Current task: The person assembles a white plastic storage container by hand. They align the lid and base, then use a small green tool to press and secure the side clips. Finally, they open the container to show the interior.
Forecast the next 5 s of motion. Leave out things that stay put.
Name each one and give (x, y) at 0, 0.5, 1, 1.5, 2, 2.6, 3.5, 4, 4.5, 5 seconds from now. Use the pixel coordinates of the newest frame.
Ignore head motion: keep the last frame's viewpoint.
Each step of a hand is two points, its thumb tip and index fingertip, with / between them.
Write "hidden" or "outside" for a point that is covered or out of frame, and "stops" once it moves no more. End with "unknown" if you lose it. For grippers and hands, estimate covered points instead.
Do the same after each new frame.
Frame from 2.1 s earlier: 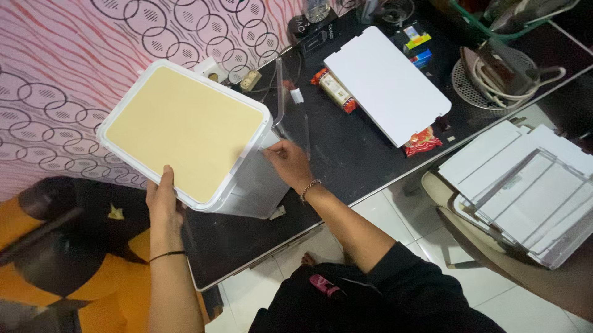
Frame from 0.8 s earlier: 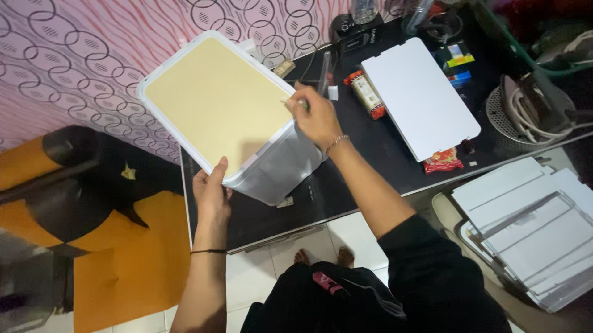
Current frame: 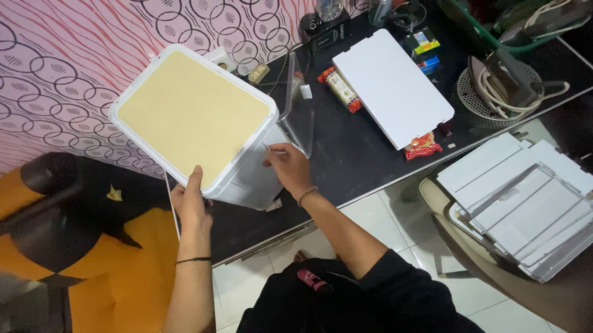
white storage container with yellow lid: (206, 131) (205, 130) (208, 129) (204, 129) (202, 121) (194, 115) (190, 120) (198, 120) (207, 116) (206, 119)
small green tool: (274, 151) (274, 149) (277, 148) (270, 149) (257, 156) (264, 130) (274, 123) (275, 124) stops
left hand: (197, 167)/(201, 176) (201, 169)/(195, 163) (201, 167)/(194, 158) (200, 168)/(190, 157) (195, 159)/(189, 150) (190, 156)/(183, 147) (185, 161)/(169, 147) (265, 86)/(266, 87) (280, 81)/(266, 98) (284, 96)/(266, 105)
right hand: (268, 154)/(269, 153) (271, 148)/(269, 148) (270, 147)/(271, 139) (266, 147)/(265, 141) (254, 153)/(253, 151) (260, 131)/(262, 129) (274, 126)/(276, 126) (274, 98)/(288, 90) (275, 102)/(291, 89) (276, 127)/(277, 125)

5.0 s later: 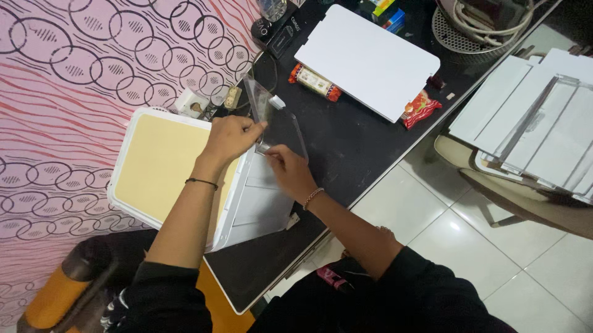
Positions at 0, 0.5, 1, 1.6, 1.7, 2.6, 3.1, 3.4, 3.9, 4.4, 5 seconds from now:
small green tool: (271, 155) (264, 149) (267, 156) hidden hidden (266, 160) (263, 174) (261, 177) (258, 172) (268, 182) (271, 184)
left hand: (264, 125)/(249, 140) (265, 122)/(250, 140) (263, 123)/(254, 140) (256, 115)/(251, 136) (256, 117)/(251, 137) (266, 124)/(255, 141) stops
right hand: (268, 158)/(269, 154) (265, 148)/(263, 150) (262, 159)/(264, 160) (260, 157)/(260, 159) (261, 158)/(259, 157) (260, 165)/(260, 162) (256, 178)/(257, 176) (254, 177)/(256, 175) (253, 171)/(254, 174) (267, 188)/(264, 179) (268, 187)/(266, 183)

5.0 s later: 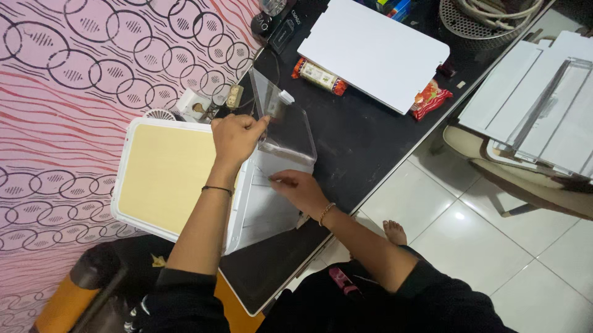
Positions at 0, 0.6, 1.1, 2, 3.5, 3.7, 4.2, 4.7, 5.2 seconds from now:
small green tool: (276, 180) (286, 164) (269, 177) (274, 172) (268, 178) (267, 177) (277, 169) (271, 168) (266, 164)
right hand: (274, 184)/(271, 179) (276, 169)/(277, 169) (262, 177)/(262, 171) (266, 170)/(263, 164) (258, 176)/(261, 170) (260, 176)/(263, 170) (266, 166)/(265, 167) (261, 166)/(264, 169) (260, 161)/(262, 166)

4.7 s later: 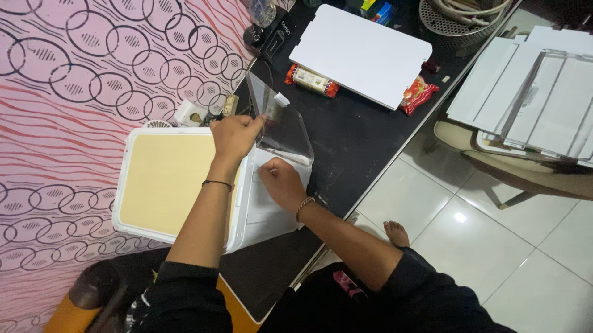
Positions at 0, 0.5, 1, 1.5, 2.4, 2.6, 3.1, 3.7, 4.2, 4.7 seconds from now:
left hand: (265, 117)/(252, 137) (262, 117)/(249, 138) (260, 114)/(249, 135) (258, 112)/(252, 134) (252, 109)/(247, 120) (266, 164)/(242, 126) (248, 230)/(237, 171) (249, 229)/(238, 174) (248, 230)/(235, 175) (246, 228)/(233, 175)

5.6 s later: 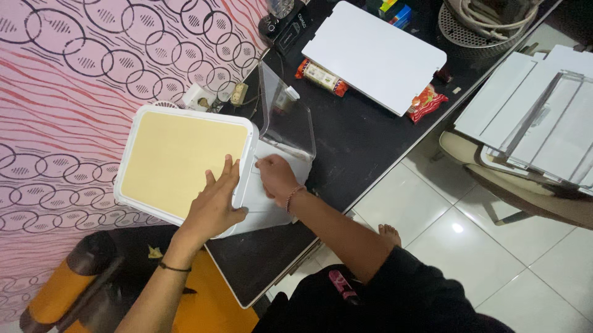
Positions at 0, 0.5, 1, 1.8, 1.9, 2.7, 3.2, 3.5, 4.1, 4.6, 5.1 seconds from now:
small green tool: (259, 165) (271, 156) (281, 151) (274, 152) (277, 152) (274, 154) (277, 156) (286, 153) (273, 143) (278, 156) (277, 160)
left hand: (245, 213)/(238, 161) (245, 212)/(240, 160) (263, 106)/(256, 125) (261, 117)/(255, 133) (260, 117)/(256, 133) (263, 118)/(258, 135) (263, 119)/(258, 135) (261, 116)/(257, 134) stops
right hand: (263, 160)/(260, 165) (267, 163)/(268, 161) (274, 152)/(277, 151) (270, 156)/(273, 157) (272, 155)/(277, 154) (277, 158)/(272, 156) (279, 158)/(281, 157) (277, 156)/(273, 153) (286, 147)/(273, 146) (274, 157)/(268, 153) (270, 160)/(264, 157)

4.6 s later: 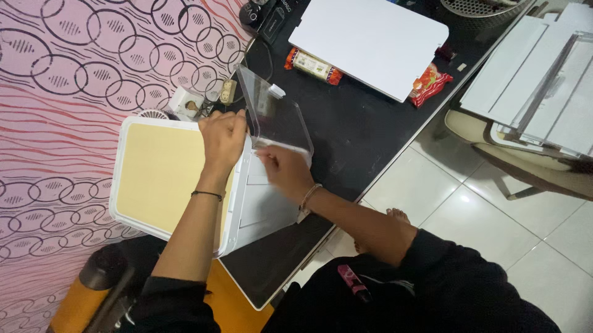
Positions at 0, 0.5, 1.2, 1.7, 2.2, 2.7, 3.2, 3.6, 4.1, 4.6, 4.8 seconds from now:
small green tool: (267, 156) (267, 160) (265, 160) (269, 156) (280, 156) (277, 167) (281, 165) (269, 171) (259, 176) (270, 167) (240, 183)
left hand: (244, 115)/(243, 136) (244, 113)/(242, 134) (242, 112)/(242, 134) (243, 113)/(243, 134) (242, 112)/(243, 133) (243, 113)/(243, 133) (244, 166)/(229, 133) (241, 246)/(227, 191) (231, 252)/(228, 190) (214, 229)/(169, 221) (207, 229)/(217, 231)
right hand: (263, 158)/(257, 154) (259, 160)/(254, 158) (255, 161)/(253, 155) (260, 160)/(254, 154) (272, 162)/(273, 158) (265, 168)/(263, 163) (274, 166)/(271, 164) (265, 175)/(263, 174) (253, 176)/(253, 174) (256, 183)/(265, 159) (226, 198)/(226, 170)

